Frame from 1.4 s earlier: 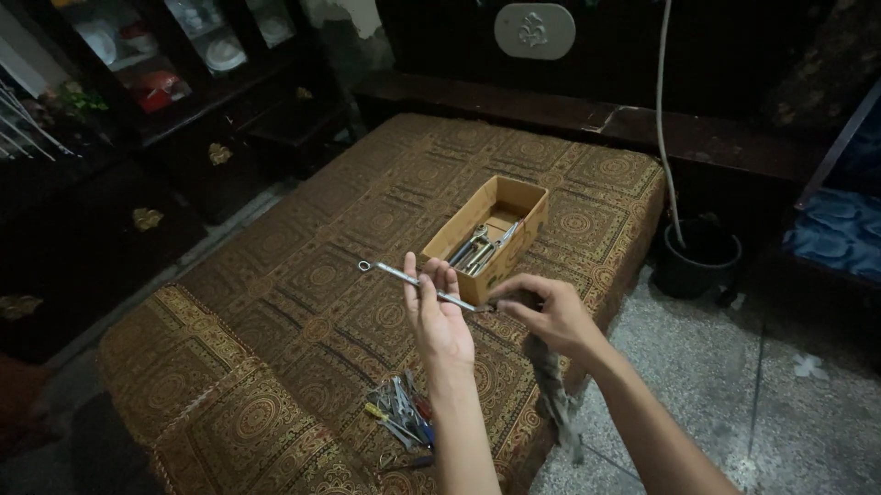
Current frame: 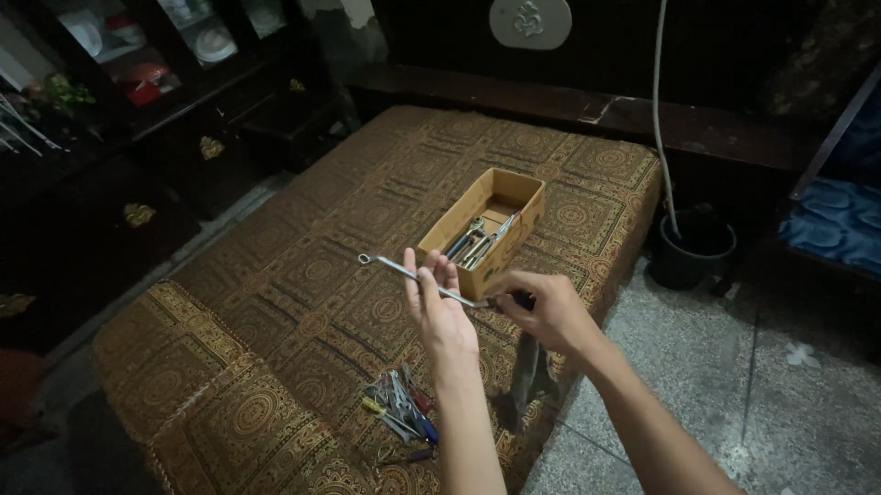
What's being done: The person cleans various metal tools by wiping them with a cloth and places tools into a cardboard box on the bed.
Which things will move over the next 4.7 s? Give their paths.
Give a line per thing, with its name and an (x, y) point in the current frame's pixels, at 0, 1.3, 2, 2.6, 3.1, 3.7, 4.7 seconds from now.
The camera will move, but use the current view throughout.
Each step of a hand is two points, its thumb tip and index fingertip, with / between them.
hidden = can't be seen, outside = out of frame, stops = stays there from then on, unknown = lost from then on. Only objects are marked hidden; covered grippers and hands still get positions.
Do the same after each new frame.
silver offset ring wrench: (424, 281) (434, 288) (434, 295) (441, 288) (389, 309) (362, 325) (493, 293)
grey cleaning cloth: (529, 360) (544, 365) (531, 355) (538, 362) (494, 290) (503, 288) (519, 312)
left hand: (418, 271)/(410, 250) (426, 275)/(415, 259) (424, 283)/(414, 271) (438, 281)/(431, 271) (388, 304)/(389, 303) (361, 316)/(359, 316) (494, 287)/(493, 297)
right hand: (497, 306)/(489, 292) (502, 295)/(503, 279) (498, 316)/(492, 285) (513, 288)/(511, 279) (586, 234)/(587, 235) (677, 208)/(679, 213) (515, 278)/(510, 265)

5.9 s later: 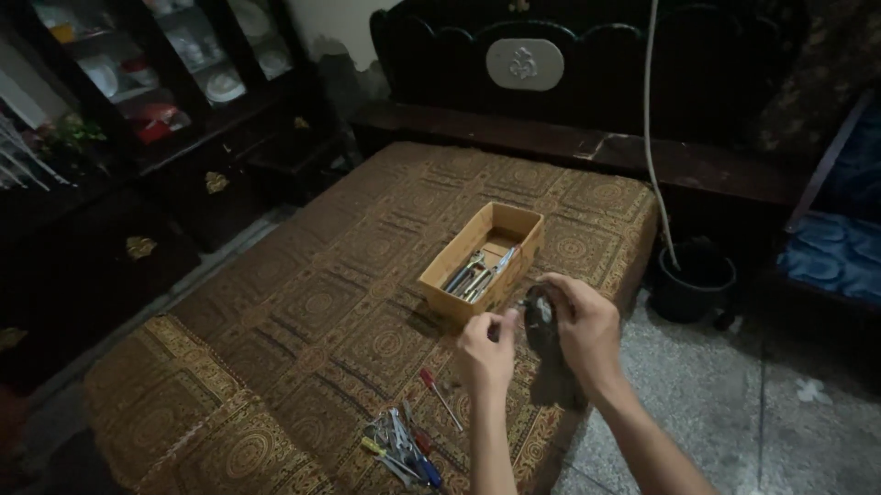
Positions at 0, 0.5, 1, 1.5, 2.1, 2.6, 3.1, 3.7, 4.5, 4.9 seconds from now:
silver offset ring wrench: (512, 316) (521, 315) (462, 349) (495, 313) (495, 338) (488, 325) (500, 342) (496, 363) (516, 324) (530, 317)
grey cleaning cloth: (546, 337) (549, 333) (560, 308) (552, 309) (531, 316) (544, 315) (539, 332) (552, 302) (524, 280) (540, 290)
left hand: (513, 312)/(500, 331) (524, 326)/(531, 333) (467, 340)/(478, 364) (516, 313)/(509, 313) (498, 289)/(504, 305) (520, 314)/(504, 299) (536, 319)/(522, 318) (490, 315)/(509, 317) (527, 317)/(534, 342) (532, 314)/(521, 342)
right hand: (553, 289)/(547, 272) (552, 292)/(545, 276) (586, 261)/(575, 247) (565, 306)/(543, 283) (538, 339)/(530, 322) (541, 311)/(535, 303) (542, 318)/(533, 307) (567, 305)/(552, 282) (533, 284)/(526, 287) (547, 279)/(540, 293)

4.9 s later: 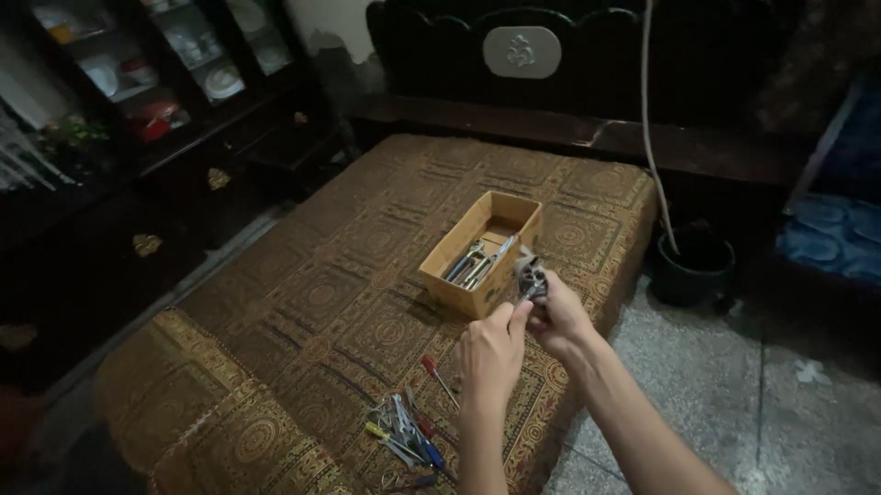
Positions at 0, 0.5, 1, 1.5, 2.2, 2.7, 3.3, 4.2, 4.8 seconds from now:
silver offset ring wrench: (520, 305) (507, 293) (538, 291) (542, 274) (521, 277) (504, 287) (504, 317) (504, 282) (520, 302)
grey cleaning cloth: (531, 279) (528, 264) (558, 260) (565, 248) (549, 251) (543, 281) (533, 278) (536, 275) (545, 277)
left hand: (522, 302)/(514, 331) (510, 290)/(509, 310) (538, 293)/(525, 307) (534, 282)/(535, 304) (527, 272)/(533, 300) (503, 290)/(523, 320) (496, 292)/(516, 325) (495, 300)/(500, 306) (518, 311)/(520, 325)
right hand: (538, 268)/(532, 282) (528, 272)/(515, 267) (556, 252)/(555, 276) (563, 237)/(543, 260) (533, 249)/(536, 272) (534, 277)/(545, 301) (516, 284)/(511, 291) (537, 291)/(527, 292) (538, 270)/(528, 279)

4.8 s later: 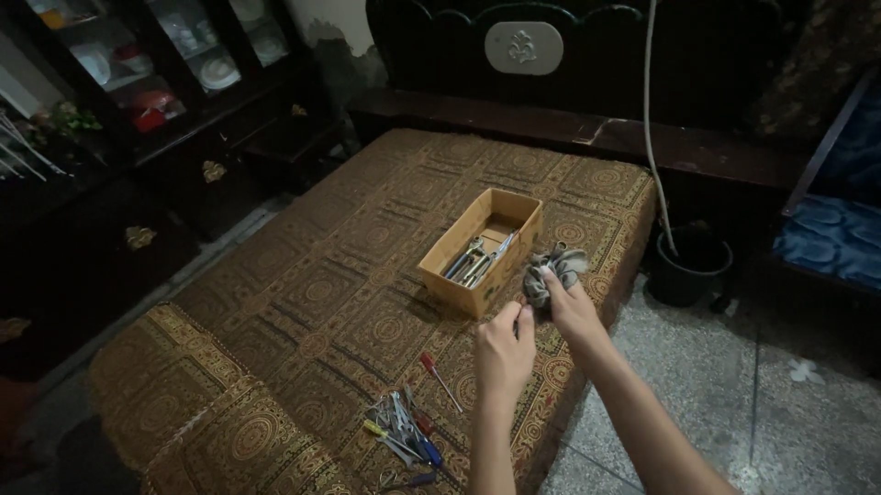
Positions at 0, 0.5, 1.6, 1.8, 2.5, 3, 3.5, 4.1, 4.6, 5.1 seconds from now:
silver offset ring wrench: (527, 300) (538, 298) (552, 289) (552, 288) (553, 306) (568, 295) (565, 304) (573, 293) (557, 265) (531, 288)
grey cleaning cloth: (552, 275) (558, 276) (553, 294) (550, 301) (581, 278) (566, 308) (602, 273) (581, 286) (561, 279) (553, 294)
left hand: (525, 310)/(527, 323) (532, 305)/(529, 317) (518, 302)/(532, 331) (509, 305)/(532, 335) (520, 309)/(533, 337) (537, 297)/(541, 321) (542, 299)/(545, 327) (549, 297)/(555, 318) (529, 288)/(527, 299) (536, 289)/(516, 299)
right hand: (545, 268)/(534, 277) (552, 274)/(539, 271) (552, 283)/(545, 292) (548, 286)/(541, 300) (575, 265)/(570, 273) (562, 295)/(554, 309) (597, 261)/(586, 279) (579, 270)/(570, 292) (550, 276)/(546, 296) (559, 304)/(553, 298)

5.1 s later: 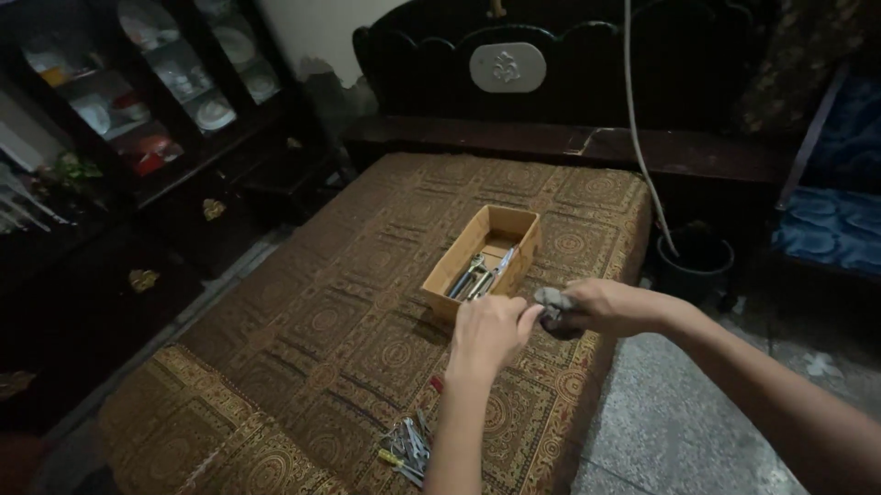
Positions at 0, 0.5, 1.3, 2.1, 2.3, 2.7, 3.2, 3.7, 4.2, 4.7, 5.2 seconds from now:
silver offset ring wrench: (533, 307) (518, 295) (529, 328) (506, 338) (508, 338) (497, 330) (521, 336) (501, 331) (517, 334) (531, 317) (532, 286)
grey cleaning cloth: (556, 311) (578, 272) (541, 315) (529, 314) (538, 321) (568, 320) (564, 304) (526, 314) (556, 305) (542, 299) (586, 311)
left hand: (537, 307)/(519, 319) (502, 309)/(498, 336) (509, 339)/(508, 354) (499, 352)/(497, 380) (492, 355)/(486, 381) (482, 353)/(476, 386) (501, 357)/(492, 383) (505, 351)/(499, 367) (505, 357)/(501, 365) (518, 336)/(518, 343) (515, 310)/(517, 315)
right hand: (563, 321)/(556, 315) (581, 262)/(564, 264) (526, 313)/(519, 332) (533, 296)/(531, 314) (532, 312)/(529, 331) (582, 302)/(564, 309) (555, 296)/(549, 323) (529, 305)/(509, 309) (546, 296)/(542, 308) (541, 289)/(529, 302) (580, 327)/(581, 329)

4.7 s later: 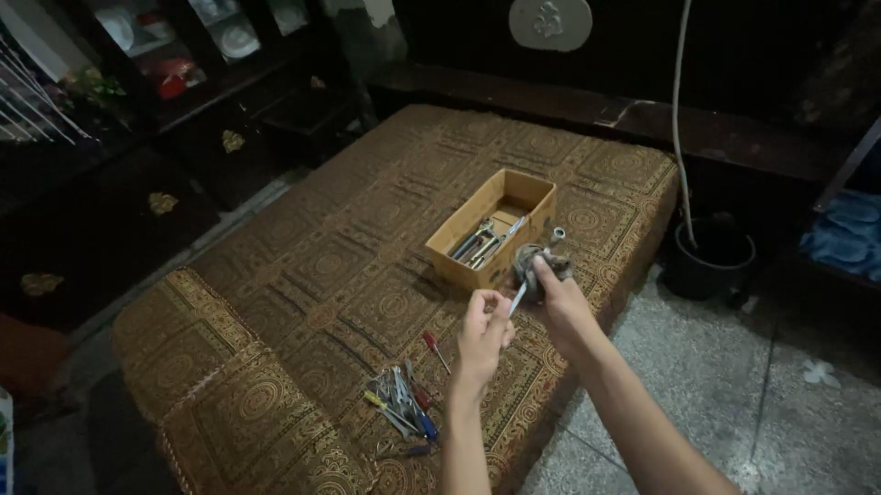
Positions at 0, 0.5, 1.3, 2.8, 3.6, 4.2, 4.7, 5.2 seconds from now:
silver offset ring wrench: (524, 286) (530, 256) (546, 236) (510, 202) (516, 220) (516, 226) (518, 222) (486, 216)
grey cleaning cloth: (540, 271) (584, 290) (569, 242) (551, 180) (537, 199) (533, 203) (533, 201) (510, 207)
left hand: (508, 302)/(508, 309) (508, 276)/(511, 282) (526, 243)/(525, 251) (508, 211)/(507, 211) (514, 227)/(514, 222) (513, 229)/(514, 223) (516, 231)/(515, 222) (479, 222)/(476, 217)
right hand: (539, 260)/(526, 272) (575, 304)/(576, 307) (563, 229)/(556, 237) (544, 180)/(551, 191) (535, 202)/(538, 200) (529, 206)/(536, 203) (532, 204)/(534, 201) (503, 202)/(511, 204)

